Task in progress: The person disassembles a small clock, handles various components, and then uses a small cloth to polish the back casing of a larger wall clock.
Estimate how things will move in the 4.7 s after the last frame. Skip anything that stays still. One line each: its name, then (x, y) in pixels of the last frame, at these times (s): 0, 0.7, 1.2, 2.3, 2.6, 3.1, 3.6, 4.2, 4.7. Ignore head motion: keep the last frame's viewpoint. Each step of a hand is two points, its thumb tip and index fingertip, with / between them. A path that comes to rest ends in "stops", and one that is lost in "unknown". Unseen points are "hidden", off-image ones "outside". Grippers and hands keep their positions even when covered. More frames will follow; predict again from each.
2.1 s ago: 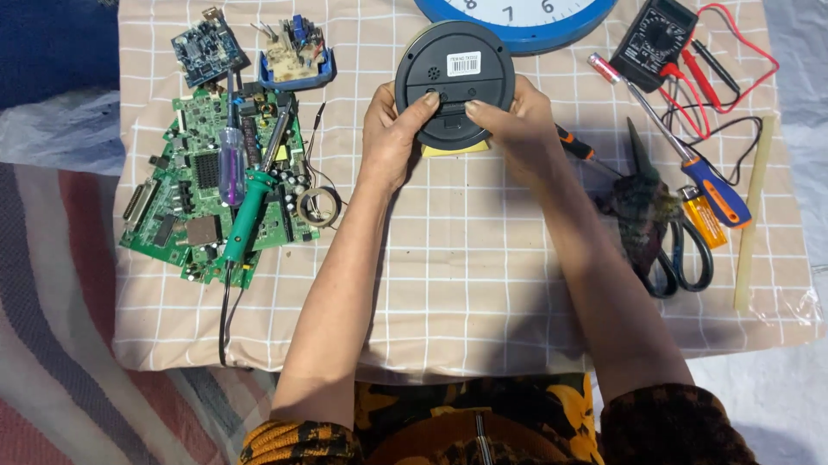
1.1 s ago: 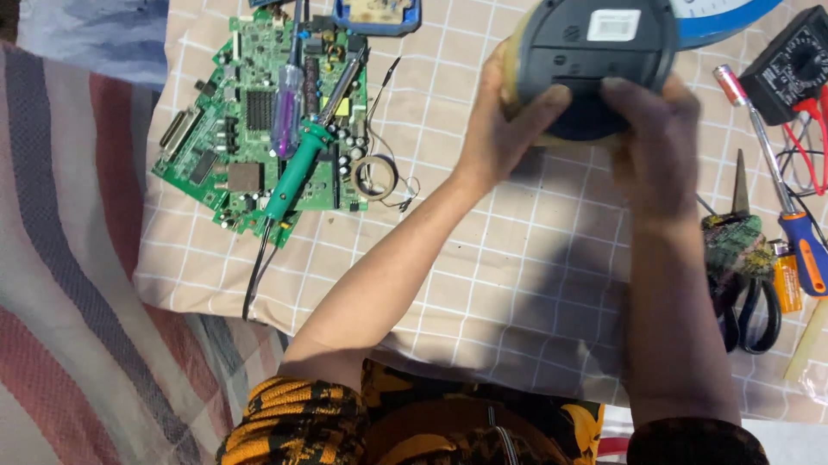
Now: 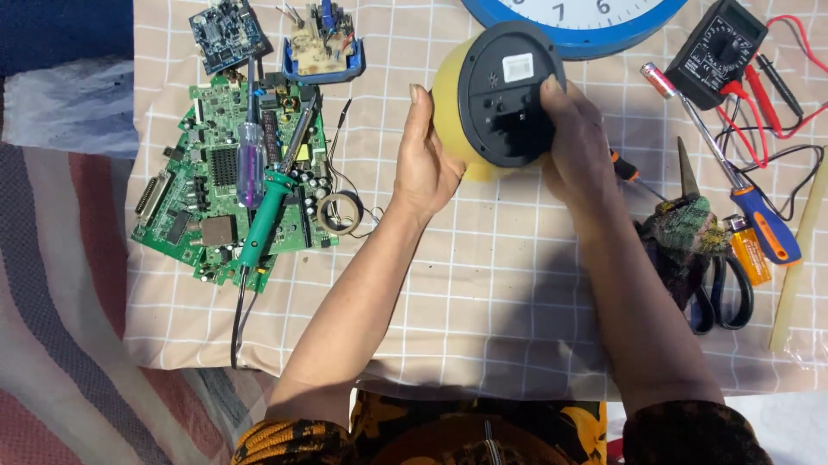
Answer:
small yellow alarm clock: (498, 98) (486, 123) (486, 122) (506, 77) (507, 82) (504, 85) (501, 86) (504, 81) outside
left hand: (415, 89)/(470, 76) (386, 98)/(450, 69) (401, 104)/(448, 66) (459, 112)/(429, 56) (461, 111)/(424, 54) (466, 114)/(427, 59) (466, 114)/(432, 57) (496, 114)/(475, 43) outside
right hand: (547, 83)/(532, 92) (437, 184)/(484, 112) (463, 183)/(498, 104) (529, 134)/(534, 70) (531, 133)/(538, 59) (532, 132)/(542, 63) (545, 141)/(541, 70) (547, 132)/(558, 69) (553, 126)/(553, 86)

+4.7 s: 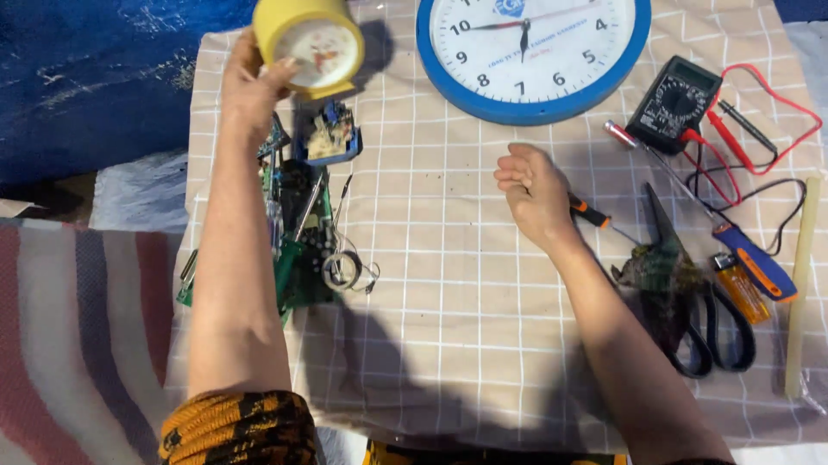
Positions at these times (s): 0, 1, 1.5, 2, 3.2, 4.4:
blue-rimmed wall clock frame: (532, 32) (532, 32) (532, 32) (516, 17) (480, 71) (430, 188)
left hand: (292, 71)/(273, 27) (279, 74)/(259, 59) (432, 212)/(432, 176) (440, 53)/(432, 75) (419, 104)/(401, 91) (395, 239)/(411, 203)
right hand: (514, 184)/(510, 150) (507, 182)/(505, 156) (508, 191)/(499, 158) (518, 185)/(503, 159) (548, 178)/(541, 168) (639, 144)/(570, 148)

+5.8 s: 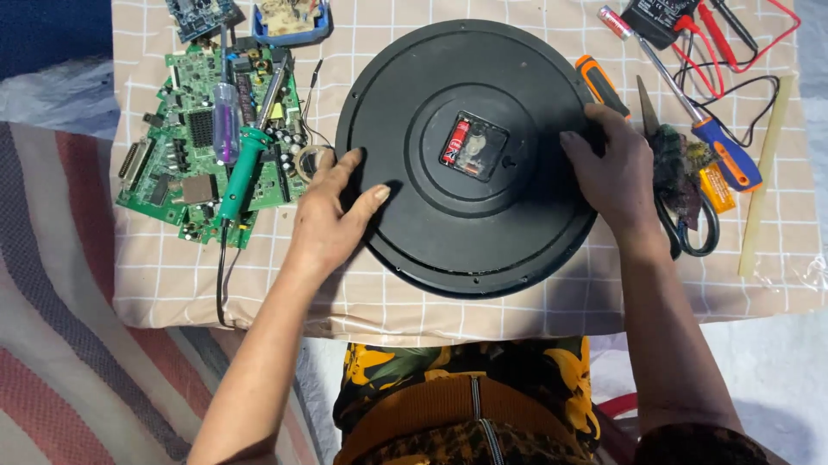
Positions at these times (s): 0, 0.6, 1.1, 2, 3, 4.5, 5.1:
blue-rimmed wall clock frame: (468, 161) (472, 182) stops
round black wall clock back casing: (468, 155) (472, 136) (478, 149) (497, 144) (478, 157) (426, 106) (484, 113)
small multicolored knitted cloth: (677, 168) (677, 168) (677, 168) (677, 168) (677, 168) (677, 168) (705, 149)
left hand: (387, 190)/(359, 151) (354, 169)/(323, 126) (374, 161)/(363, 140) (335, 96)/(330, 66) (361, 163)/(346, 134) (272, 114)/(302, 99) (345, 90)/(362, 85)
right hand: (565, 134)/(588, 105) (585, 126)/(601, 93) (587, 117)/(605, 88) (602, 102)/(606, 120) (602, 120)/(625, 148) (633, 108)/(636, 87) (724, 149)/(724, 129)

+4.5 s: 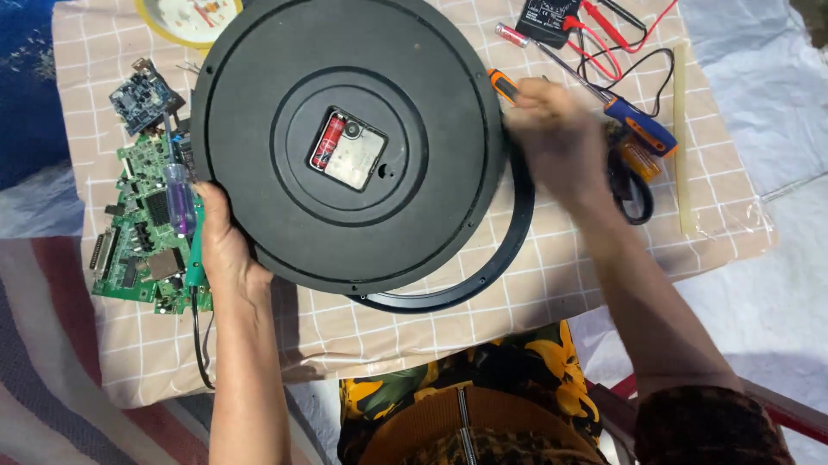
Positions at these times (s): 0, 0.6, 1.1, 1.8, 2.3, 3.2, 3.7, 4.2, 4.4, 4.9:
round black wall clock back casing: (348, 145) (403, 140) (398, 131) (393, 121) (399, 122) (403, 133) (400, 135) (384, 138) stops
small multicolored knitted cloth: (613, 149) (602, 129) (408, 108) (413, 91) (376, 80) outside (404, 11) (341, 94) (339, 143) (440, 247)
left hand: (200, 184)/(236, 162) (270, 148)/(288, 139) (278, 153)/(283, 154) (297, 159)/(297, 153) (303, 168)/(303, 156) (304, 167)/(312, 159) (302, 166)/(310, 163) (255, 165)/(290, 183) (239, 164)/(296, 167) (249, 163)/(298, 157)
right hand: (519, 109)/(520, 90) (617, 125)/(611, 108) (393, 133)/(393, 105) (426, 89)/(418, 75) (379, 86)/(393, 95) outside (393, 30)/(394, 30) (316, 114)/(312, 117) (317, 173)/(315, 178) (450, 245)/(458, 259)

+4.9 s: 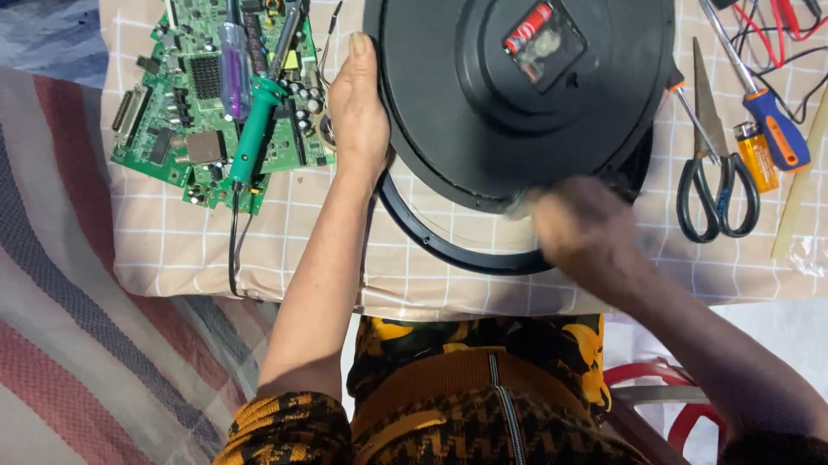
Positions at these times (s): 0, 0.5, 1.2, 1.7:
round black wall clock back casing: (520, 58) (533, 59) (538, 70) (576, 61)
small multicolored knitted cloth: (530, 203) (546, 186) (629, 155) (627, 203)
left hand: (355, 37)/(401, 49) (377, 36)/(409, 57) (396, 39)/(402, 59) (465, 58)/(449, 27)
right hand: (546, 204)/(551, 222) (534, 197)/(513, 184) (636, 158)/(641, 146) (627, 208)/(656, 206)

